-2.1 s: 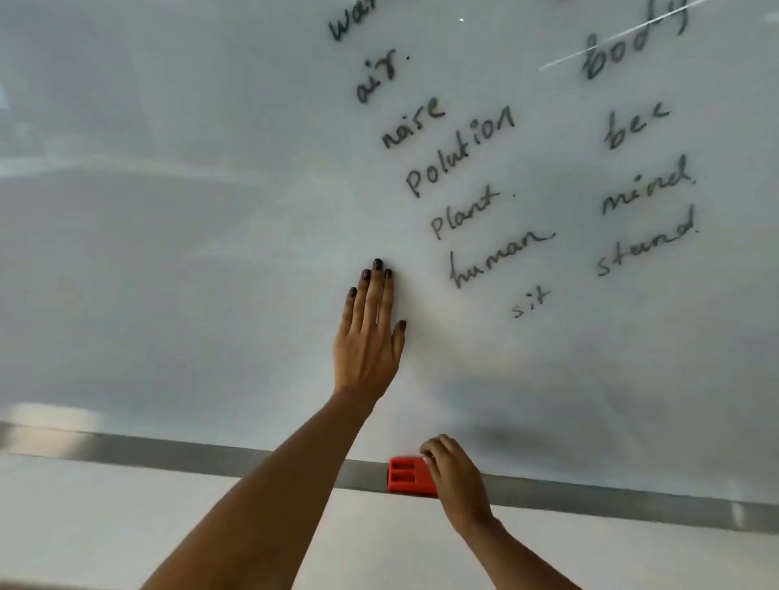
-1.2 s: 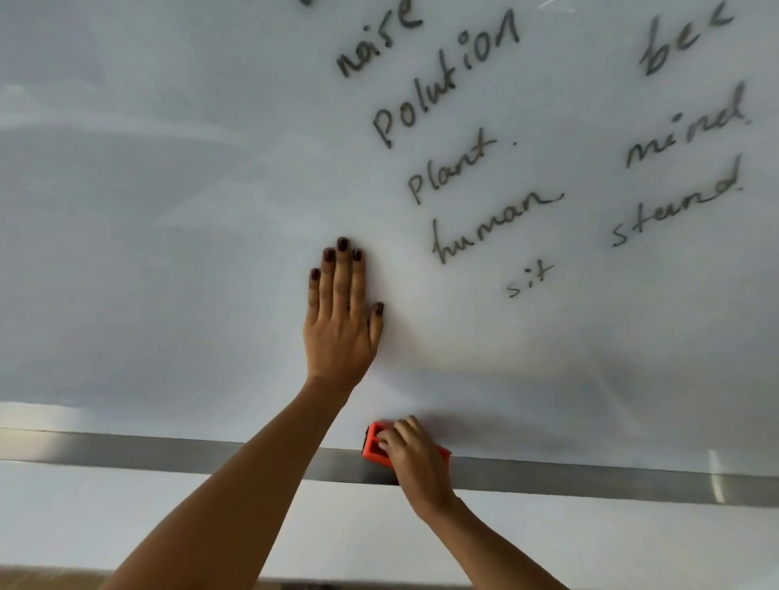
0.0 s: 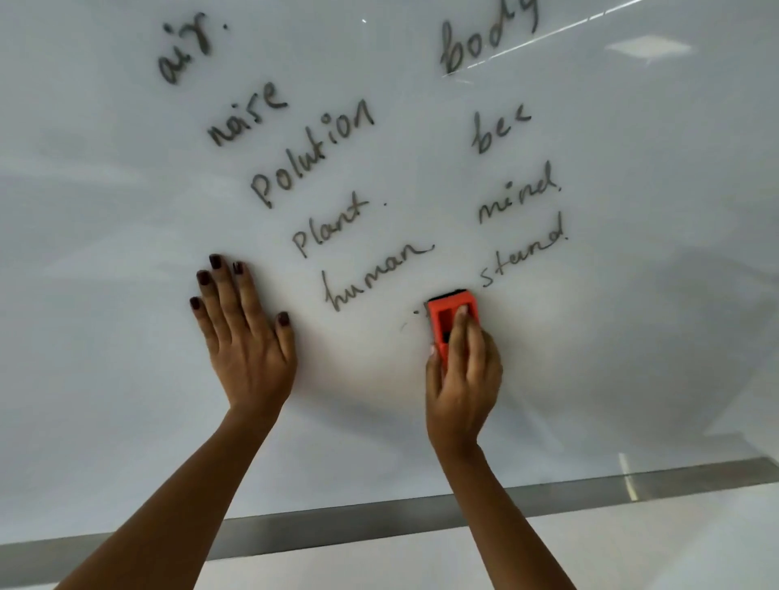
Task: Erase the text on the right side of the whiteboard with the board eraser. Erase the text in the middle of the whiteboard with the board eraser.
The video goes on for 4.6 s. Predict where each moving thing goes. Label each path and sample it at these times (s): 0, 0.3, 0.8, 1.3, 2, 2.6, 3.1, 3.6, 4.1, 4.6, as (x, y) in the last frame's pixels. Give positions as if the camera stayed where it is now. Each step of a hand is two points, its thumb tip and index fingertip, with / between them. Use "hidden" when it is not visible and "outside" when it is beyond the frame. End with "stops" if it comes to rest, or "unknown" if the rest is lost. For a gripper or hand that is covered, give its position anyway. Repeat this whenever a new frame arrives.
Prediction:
red board eraser: (459, 335) (464, 336) (417, 350) (492, 310) (585, 252) (517, 271) (579, 241) (579, 207) (537, 212) (426, 280)
left hand: (274, 305)/(226, 263) (274, 305)/(228, 264) (273, 308)/(225, 266) (273, 309)/(225, 268) (275, 311)/(227, 269) (274, 312)/(218, 271) (267, 284)/(212, 239) stops
right hand: (440, 343)/(466, 313) (441, 342)/(471, 314) (405, 362)/(414, 331) (484, 321)/(490, 287) (565, 253)/(612, 225) (501, 285)/(520, 243) (557, 244)/(609, 211) (552, 213)/(603, 174) (514, 223)/(554, 178) (422, 290)/(423, 253)

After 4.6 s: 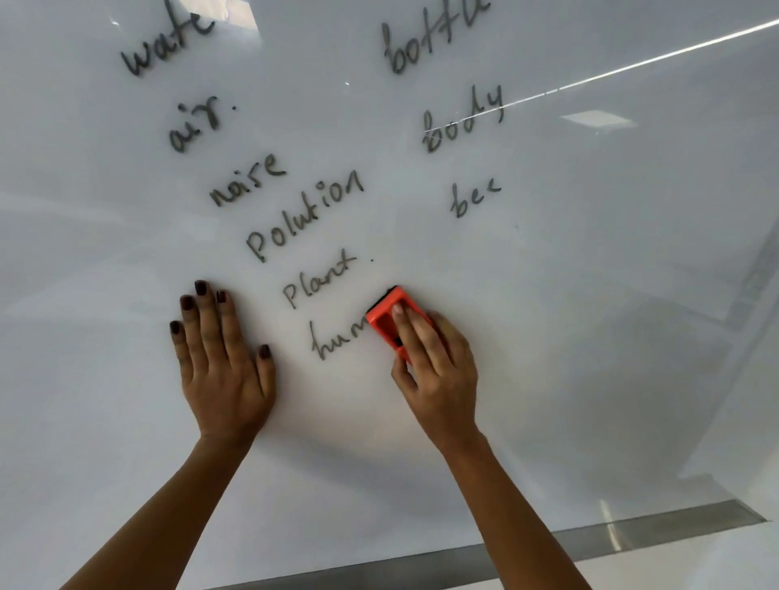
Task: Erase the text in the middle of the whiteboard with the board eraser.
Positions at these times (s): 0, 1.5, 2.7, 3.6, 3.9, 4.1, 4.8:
red board eraser: (409, 331) (350, 365) (316, 292) (423, 280) (431, 271) (519, 210) (501, 244)
right hand: (405, 340)/(407, 305) (343, 375)/(343, 341) (313, 307)/(313, 264) (413, 293)/(426, 254) (430, 284)/(432, 244) (500, 219)/(536, 179) (484, 254)/(512, 212)

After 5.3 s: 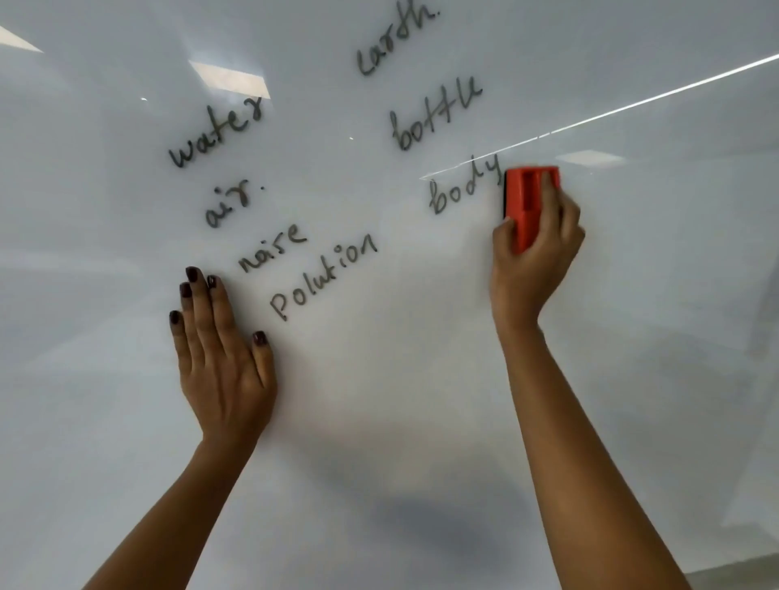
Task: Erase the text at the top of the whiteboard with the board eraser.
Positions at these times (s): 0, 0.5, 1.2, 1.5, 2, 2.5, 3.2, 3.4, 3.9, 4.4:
red board eraser: (531, 213) (510, 202) (455, 218) (511, 128) (492, 140) (469, 147) (474, 47) (434, 24) (444, 23) (373, 77)
right hand: (507, 222)/(547, 181) (487, 218)/(520, 171) (442, 234)/(457, 185) (488, 140)/(527, 93) (468, 161)/(500, 105) (448, 165)/(480, 109) (454, 62)/outside (414, 42)/outside (422, 43)/outside (360, 102)/(370, 36)

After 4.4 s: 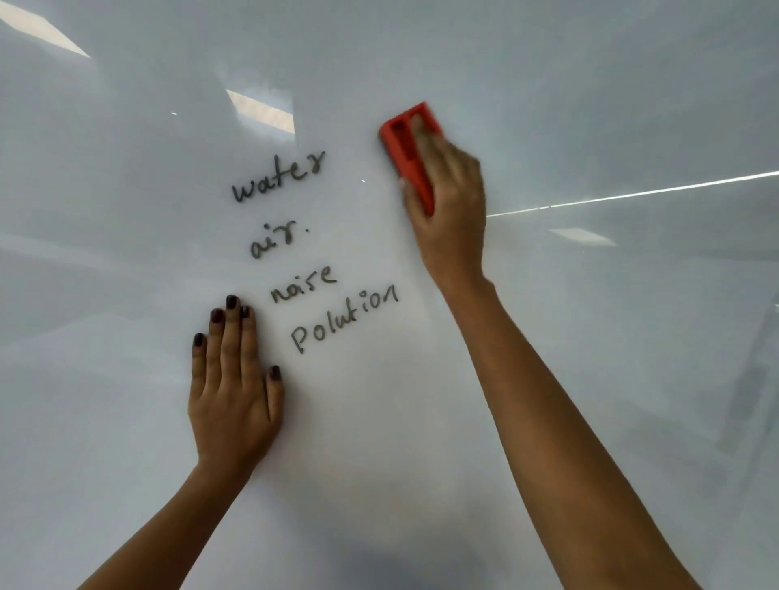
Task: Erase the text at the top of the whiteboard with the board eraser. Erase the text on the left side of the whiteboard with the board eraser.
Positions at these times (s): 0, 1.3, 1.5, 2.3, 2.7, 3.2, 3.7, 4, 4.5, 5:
red board eraser: (422, 157) (332, 350) (359, 338) (326, 309) (354, 310) (294, 284) (283, 261) (377, 167) (270, 221) (265, 322)
left hand: (263, 360)/(230, 309) (253, 363)/(223, 314) (247, 364)/(223, 315) (193, 361)/(161, 306) (189, 367)/(159, 315) (190, 368)/(160, 317) (191, 373)/(161, 321) (191, 375)/(160, 324) (191, 379)/(160, 327) (187, 383)/(154, 333)
right hand: (408, 175)/(427, 125) (322, 362)/(328, 327) (344, 349)/(360, 315) (314, 322)/(329, 286) (335, 320)/(359, 287) (285, 298)/(293, 257) (272, 278)/(282, 233) (354, 175)/(389, 133) (263, 243)/(268, 192) (241, 333)/(226, 290)

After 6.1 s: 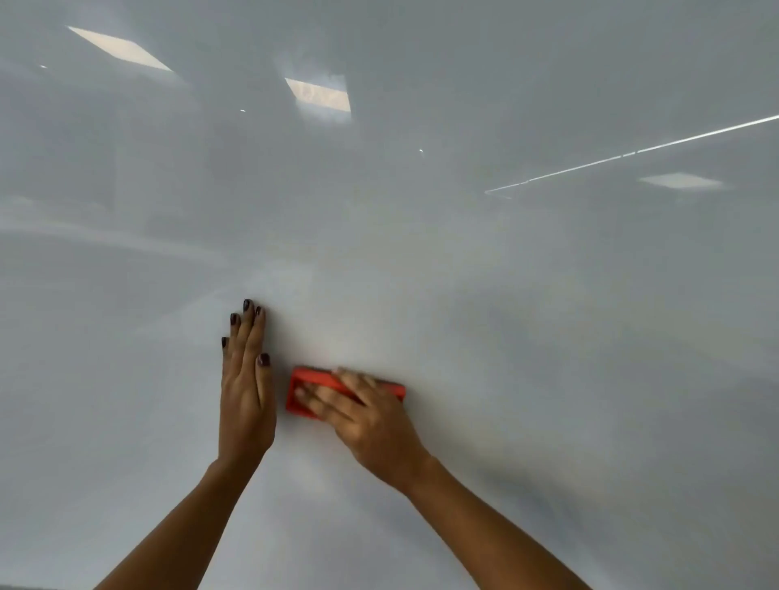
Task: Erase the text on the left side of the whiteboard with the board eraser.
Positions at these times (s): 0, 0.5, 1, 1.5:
red board eraser: (346, 398) (347, 555) outside outside
left hand: (261, 352)/(256, 310) (289, 439)/(280, 391) (303, 509)/(292, 462) (299, 529)/(294, 478)
right hand: (338, 406)/(306, 387) outside/(311, 539) outside outside

